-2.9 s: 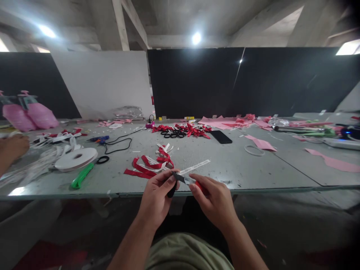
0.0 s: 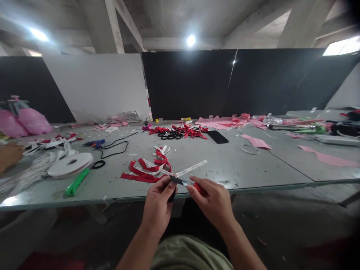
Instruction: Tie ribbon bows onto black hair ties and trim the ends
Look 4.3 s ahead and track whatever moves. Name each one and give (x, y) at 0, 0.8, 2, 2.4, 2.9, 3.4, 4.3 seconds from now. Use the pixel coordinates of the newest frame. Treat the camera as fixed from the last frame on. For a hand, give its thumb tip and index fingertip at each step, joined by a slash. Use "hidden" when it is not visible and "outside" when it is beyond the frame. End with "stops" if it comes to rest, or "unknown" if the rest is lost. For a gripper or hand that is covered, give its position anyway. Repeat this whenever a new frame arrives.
black hair tie: (172, 191) (172, 192) (180, 191) (174, 192) (174, 192) (182, 194) (175, 194)
left hand: (177, 181)/(175, 177) (177, 181)/(174, 177) (186, 179)/(183, 174) (180, 180)/(178, 176) (181, 180)/(178, 175) (186, 184)/(184, 180) (182, 183)/(180, 179)
right hand: (190, 186)/(190, 179) (190, 186)/(192, 179) (196, 184)/(199, 179) (192, 185)/(194, 180) (193, 187)/(196, 181) (197, 189)/(198, 184) (195, 189)/(197, 184)

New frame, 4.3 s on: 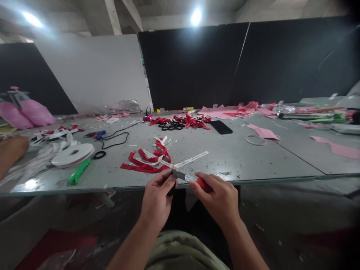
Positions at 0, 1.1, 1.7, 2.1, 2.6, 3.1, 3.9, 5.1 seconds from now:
red utility knife: (196, 181) (197, 181) (197, 180) (200, 179) (200, 179) (211, 169) (202, 176) (191, 187)
black hair tie: (171, 186) (174, 187) (175, 186) (179, 184) (180, 184) (179, 174) (172, 182) (174, 186)
left hand: (178, 175)/(177, 171) (181, 177)/(179, 174) (182, 176)/(181, 172) (184, 174)/(182, 170) (186, 174)/(184, 171) (187, 173)/(184, 166) (178, 178)/(181, 177) (170, 186)/(180, 188)
right hand: (192, 181)/(195, 176) (193, 181)/(197, 176) (195, 180)/(198, 175) (197, 180)/(200, 174) (198, 178)/(201, 173) (207, 169)/(203, 169) (184, 178)/(181, 178) (184, 188)/(174, 186)

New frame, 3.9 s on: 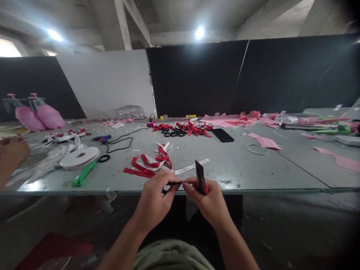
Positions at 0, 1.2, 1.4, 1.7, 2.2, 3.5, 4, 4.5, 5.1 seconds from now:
red utility knife: (202, 183) (191, 193) (189, 193) (193, 193) (196, 191) (189, 189) (186, 190) stops
black hair tie: (172, 187) (174, 192) (172, 194) (177, 191) (178, 191) (165, 184) (164, 185) (164, 185) (168, 187)
left hand: (178, 184)/(181, 183) (171, 191)/(180, 193) (176, 195)/(181, 191) (181, 186)/(180, 185) (176, 180)/(181, 184) (171, 179)/(174, 182) (173, 181)/(175, 182) (171, 180)/(173, 184) (172, 179)/(172, 183)
right hand: (184, 184)/(181, 184) (184, 194)/(174, 191) (185, 195)/(174, 193) (184, 192)/(175, 189) (184, 190)/(178, 184) (189, 192)/(188, 185) (186, 195)/(185, 186) stops

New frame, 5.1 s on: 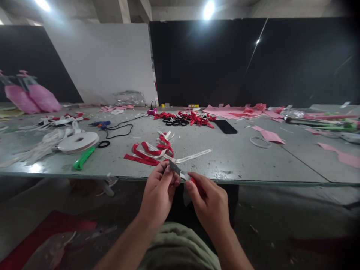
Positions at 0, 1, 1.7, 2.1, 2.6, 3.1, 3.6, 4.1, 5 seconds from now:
red utility knife: (189, 179) (190, 179) (190, 179) (190, 177) (191, 178) (201, 172) (195, 186) (207, 171) (198, 179)
black hair tie: (172, 175) (173, 175) (175, 175) (176, 175) (177, 175) (177, 172) (185, 180) (185, 182) (185, 182)
left hand: (176, 166)/(176, 171) (177, 167)/(175, 171) (177, 168)/(176, 171) (177, 166)/(176, 171) (178, 167)/(175, 173) (182, 169)/(182, 175) (186, 173)/(185, 180) (191, 187)/(194, 177) (190, 175)/(185, 180)
right hand: (189, 182)/(187, 175) (190, 182)/(189, 175) (190, 181)/(190, 175) (190, 180)/(188, 174) (190, 181)/(189, 176) (194, 176)/(192, 171) (192, 184)/(187, 177) (192, 176)/(193, 182) (203, 181)/(195, 184)

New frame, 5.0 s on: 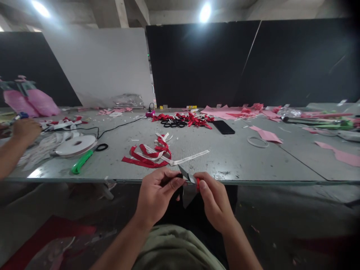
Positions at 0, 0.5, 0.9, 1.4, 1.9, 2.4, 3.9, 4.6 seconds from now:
red utility knife: (195, 181) (195, 186) (195, 183) (196, 184) (196, 184) (194, 184) (196, 178) (203, 176)
left hand: (185, 177)/(181, 182) (183, 179)/(183, 183) (180, 175)/(183, 175) (181, 176)/(183, 177) (183, 177)/(185, 175) (179, 179)/(181, 173) (182, 177)/(181, 172) (187, 175)/(186, 171)
right hand: (199, 182)/(192, 186) (195, 192)/(192, 187) (194, 187)/(192, 186) (195, 188)/(195, 188) (193, 187)/(195, 187) (192, 187)/(194, 187) (193, 179)/(199, 172) (192, 179)/(186, 178)

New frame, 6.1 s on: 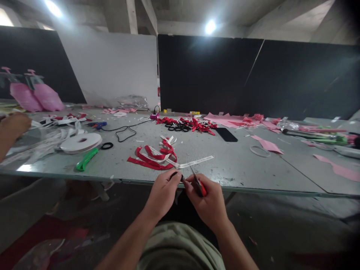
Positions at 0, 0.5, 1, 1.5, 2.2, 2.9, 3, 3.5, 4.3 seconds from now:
red utility knife: (199, 184) (199, 184) (203, 184) (205, 196) (198, 184) (198, 181) (198, 181) (202, 183) (204, 181)
left hand: (181, 173)/(179, 183) (184, 178)/(186, 184) (186, 179)/(187, 181) (189, 179)/(189, 182) (182, 172)/(184, 168) (181, 174)/(184, 171) (181, 174)/(183, 171) (183, 180)/(184, 174) (182, 181)/(185, 174)
right hand: (187, 183)/(186, 185) (191, 185)/(188, 185) (192, 185)/(188, 184) (195, 183)/(188, 179) (193, 190)/(193, 182) (195, 186)/(196, 180) (195, 186)/(196, 180) (198, 190)/(196, 180) (202, 188)/(200, 176)

